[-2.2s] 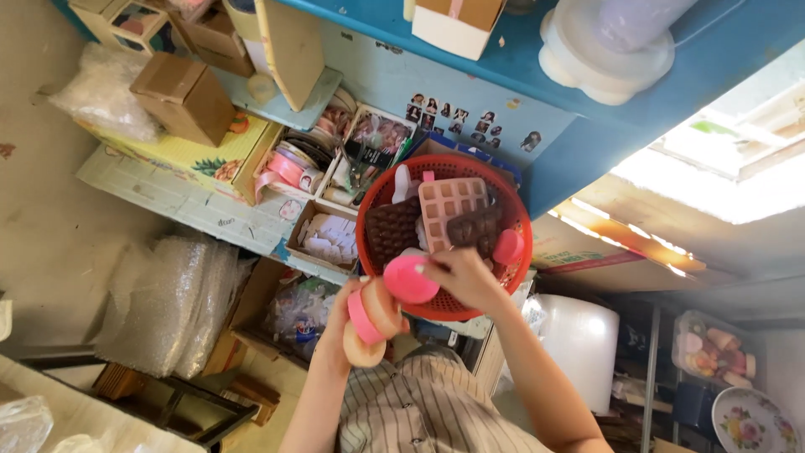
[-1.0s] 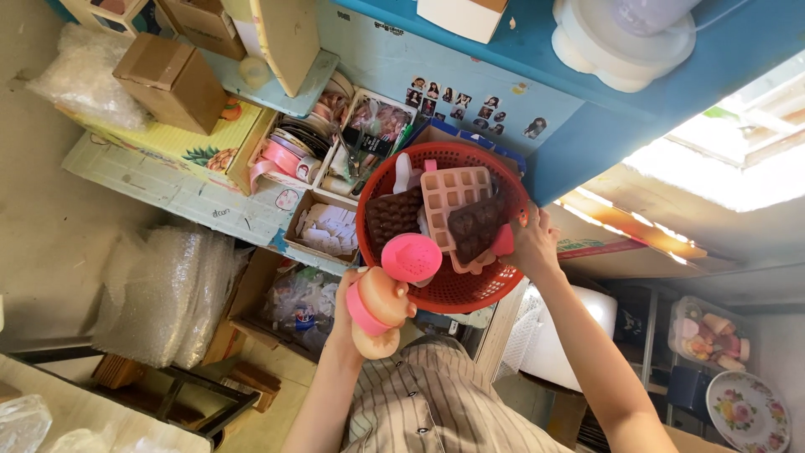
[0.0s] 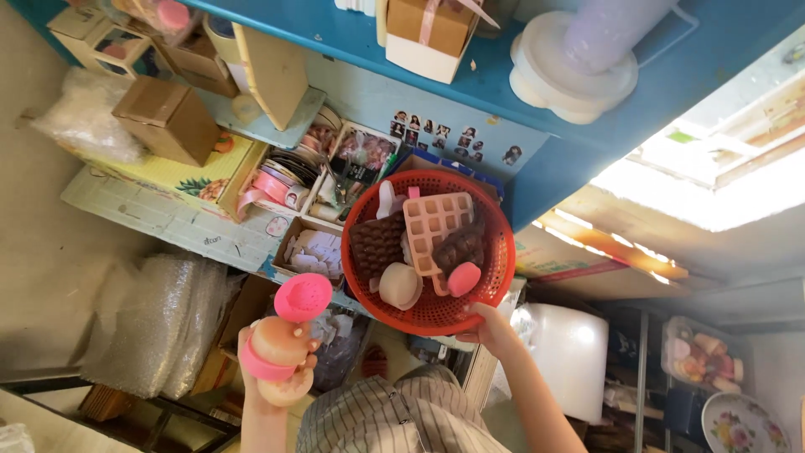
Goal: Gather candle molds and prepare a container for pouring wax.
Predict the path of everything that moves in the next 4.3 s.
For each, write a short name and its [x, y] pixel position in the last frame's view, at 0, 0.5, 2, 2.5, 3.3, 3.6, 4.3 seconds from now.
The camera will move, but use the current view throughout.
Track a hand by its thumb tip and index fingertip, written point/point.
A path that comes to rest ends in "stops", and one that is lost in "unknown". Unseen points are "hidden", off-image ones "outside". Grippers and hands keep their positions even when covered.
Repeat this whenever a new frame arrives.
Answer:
red plastic basket: [428, 252] [420, 254] outside hidden hidden hidden hidden
flat bright pink round mold: [303, 297] [282, 280] hidden outside outside outside hidden
thick beige round mold: [278, 340] [262, 325] hidden outside outside outside outside
pink round flower mold: [264, 365] [252, 347] hidden outside outside outside outside
beige round flower mold: [286, 388] [274, 368] hidden outside outside outside outside
left hand: [255, 322]/[295, 333] [237, 318]/[278, 320] unknown

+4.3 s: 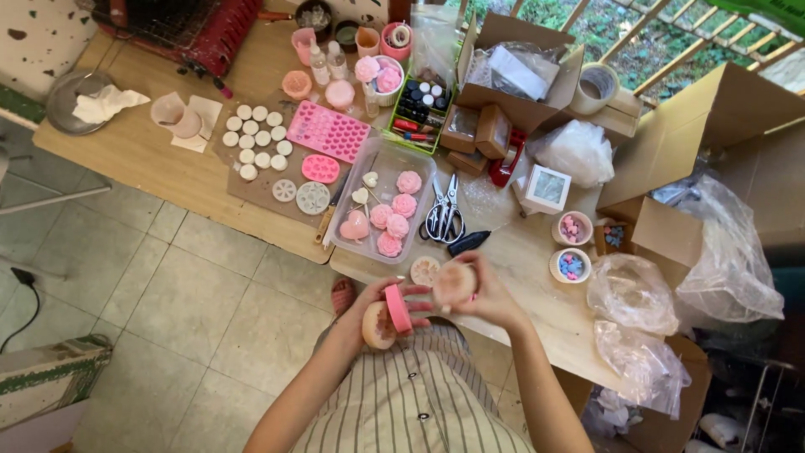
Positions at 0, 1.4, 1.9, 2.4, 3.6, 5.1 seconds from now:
flat bright pink round mold: hidden [491, 296] [491, 296] [491, 296] [495, 289] [455, 275]
pink round flower mold: [398, 308] [426, 268] stops
beige round flower mold: [379, 326] [357, 291] [400, 284] [453, 290] [449, 272] hidden
left hand: [399, 278]/[427, 290] [369, 266]/[387, 275] [406, 248]/[424, 271] [411, 263]/[410, 292] [412, 260]/[417, 268] [41, 180]/[106, 179]
right hand: [446, 311]/[453, 263] [419, 285]/[435, 251] [385, 303]/[402, 257] [438, 304]/[467, 272] [479, 294]/[506, 279] [179, 229]/[172, 202]

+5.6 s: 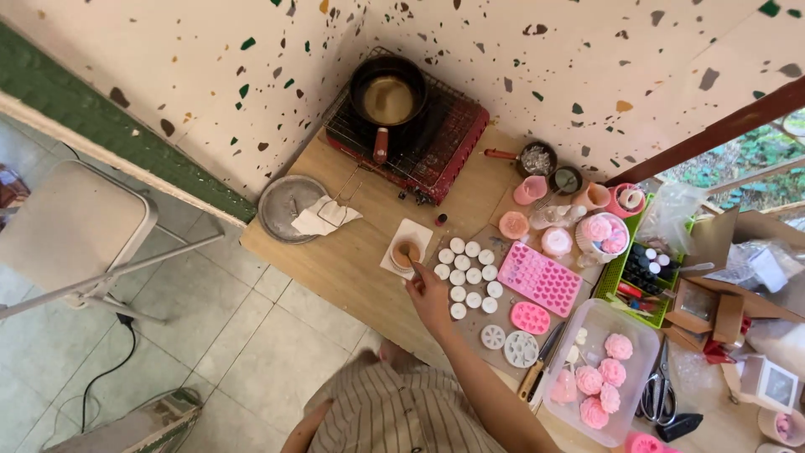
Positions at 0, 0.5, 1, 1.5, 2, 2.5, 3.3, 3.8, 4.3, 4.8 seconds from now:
metal spoon: [411, 259] [404, 234] [402, 230] [407, 234] [408, 228] [404, 234] [411, 239] [424, 251] stops
small red dye bottle: [440, 220] [440, 220] [440, 220] [440, 220] [440, 220] [440, 220] [440, 220] [439, 223] [436, 207] [409, 229]
black bottle cap: [443, 216] [443, 216] [443, 216] [443, 216] [443, 216] [443, 216] [443, 216] [447, 212] [452, 206] [428, 227]
crumpled white tissue: [323, 216] [323, 216] [323, 216] [323, 216] [323, 216] [323, 216] [323, 216] [323, 216] [336, 216] [380, 258]
left hand: [345, 377]/[340, 376] [401, 272]/[403, 238] [397, 271]/[409, 239] [402, 275]/[410, 240] [399, 262]/[405, 223] [397, 266]/[408, 232] [401, 267]/[405, 234] [369, 271]/[369, 250] [335, 223]/[318, 199] [357, 240]/[364, 240]
right hand: [408, 281]/[418, 264] [413, 254]/[411, 247] [405, 257]/[405, 249] [410, 258]/[411, 251] [409, 240]/[410, 235] [409, 241]/[410, 240] [418, 238]/[427, 238] [435, 220]/[442, 216] [456, 199]/[453, 200] [435, 222]/[428, 219]

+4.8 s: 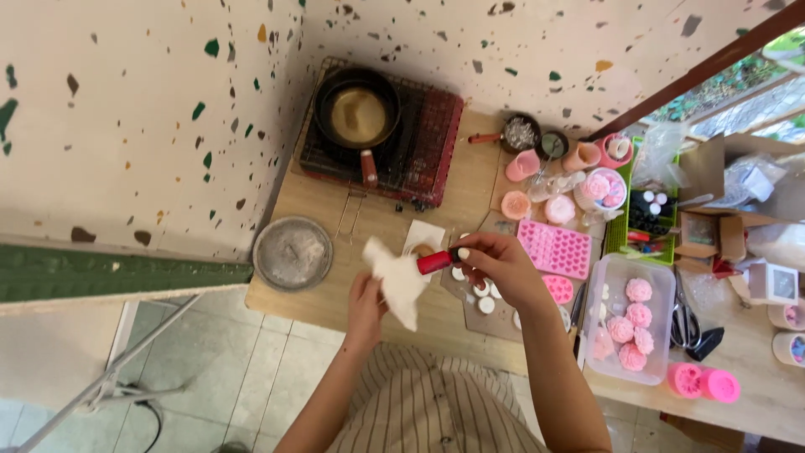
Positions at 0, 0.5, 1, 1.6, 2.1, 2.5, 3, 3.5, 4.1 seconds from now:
small red dye bottle: [434, 262] [444, 264] [461, 271] [468, 273] [447, 259] [415, 255] [420, 255] [424, 256] [416, 255]
black bottle cap: [454, 254] [461, 261] [470, 265] [482, 270] [504, 265] [518, 297] [533, 316] [533, 318] [524, 323]
crumpled white tissue: [398, 281] [430, 288] [458, 285] [458, 284] [432, 274] [415, 258] [415, 259] [417, 260] [405, 260]
left hand: [376, 278]/[381, 275] [427, 269]/[415, 255] [454, 274]/[451, 265] [454, 276]/[457, 265] [431, 264]/[438, 254] [416, 253]/[409, 245] [416, 256]/[416, 243] [418, 257]/[421, 249] [408, 255]/[406, 242]
right hand: [465, 253]/[455, 250] [461, 273]/[457, 255] [474, 262]/[478, 271] [479, 280]/[481, 245] [508, 273]/[502, 258] [523, 303]/[515, 291] [540, 323]/[532, 312] [540, 326]/[534, 315] [528, 336]/[526, 321]

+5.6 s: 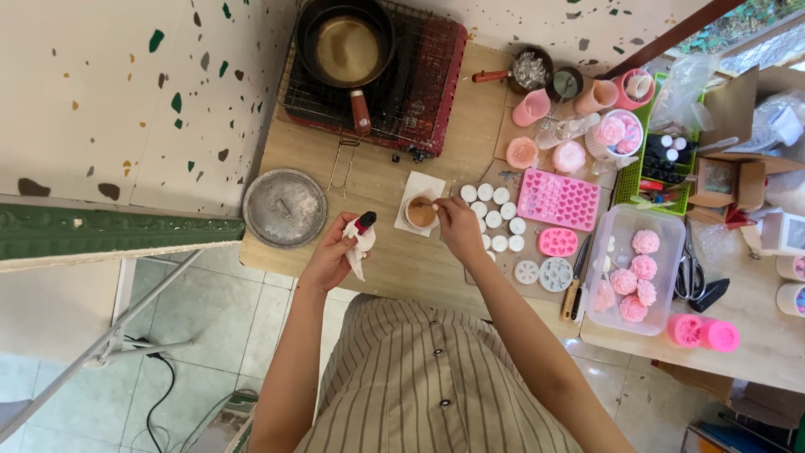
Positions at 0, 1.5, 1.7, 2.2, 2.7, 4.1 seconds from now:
metal spoon: [428, 205] [440, 206] [440, 206] [440, 206] [430, 208] [447, 221]
small red dye bottle: [360, 226] [416, 232] [418, 235] [402, 225] [392, 220] [412, 209]
black bottle cap: [369, 218] [427, 231] [432, 236] [446, 260] [446, 248] [446, 248]
crumpled white tissue: [358, 248] [411, 238] [413, 241] [392, 240] [384, 236] [404, 212]
left hand: [355, 234]/[360, 219] [412, 233]/[412, 224] [416, 236]/[415, 227] [394, 229]/[397, 223] [384, 224]/[386, 217] [402, 210]/[403, 201]
right hand: [437, 208]/[435, 203] [436, 225]/[435, 248] [441, 247]/[440, 227] [445, 266]/[446, 260] [440, 210]/[438, 202] [486, 237]/[473, 233]

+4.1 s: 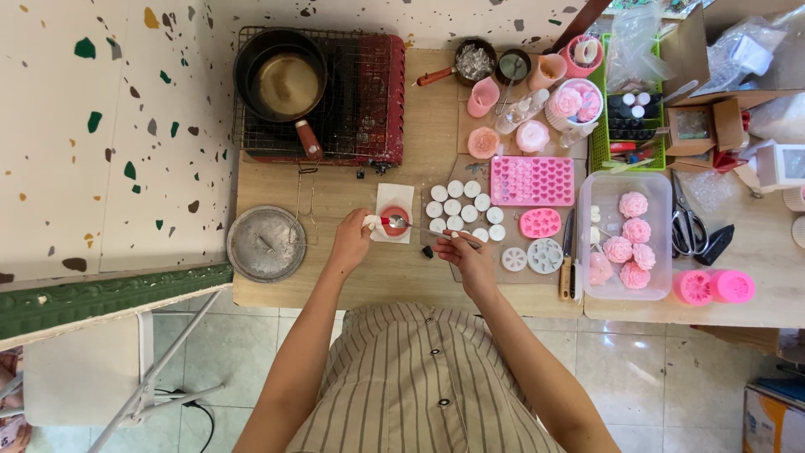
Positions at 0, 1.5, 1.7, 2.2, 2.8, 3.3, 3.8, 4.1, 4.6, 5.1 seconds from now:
metal spoon: [415, 226] [395, 221] [396, 215] [406, 217] [394, 215] [400, 239] [409, 243] [419, 221] stops
small red dye bottle: [381, 221] [356, 242] [354, 241] [349, 238] [350, 236] [357, 227] [380, 219] stops
crumpled white tissue: [374, 225] [355, 264] [351, 262] [350, 259] [350, 258] [354, 250] [371, 228] [378, 222] stops
left hand: [371, 224]/[371, 215] [350, 251]/[353, 237] [348, 251]/[350, 238] [344, 248]/[348, 235] [345, 248]/[349, 236] [352, 238]/[357, 229] [370, 223]/[369, 215] [375, 222]/[378, 212] stops
right hand: [456, 234]/[444, 232] [402, 224]/[396, 221] [401, 219]/[400, 217] [431, 217]/[426, 212] [401, 221]/[399, 217] [430, 269]/[415, 257] [435, 267]/[426, 255] [464, 226]/[454, 225] stops

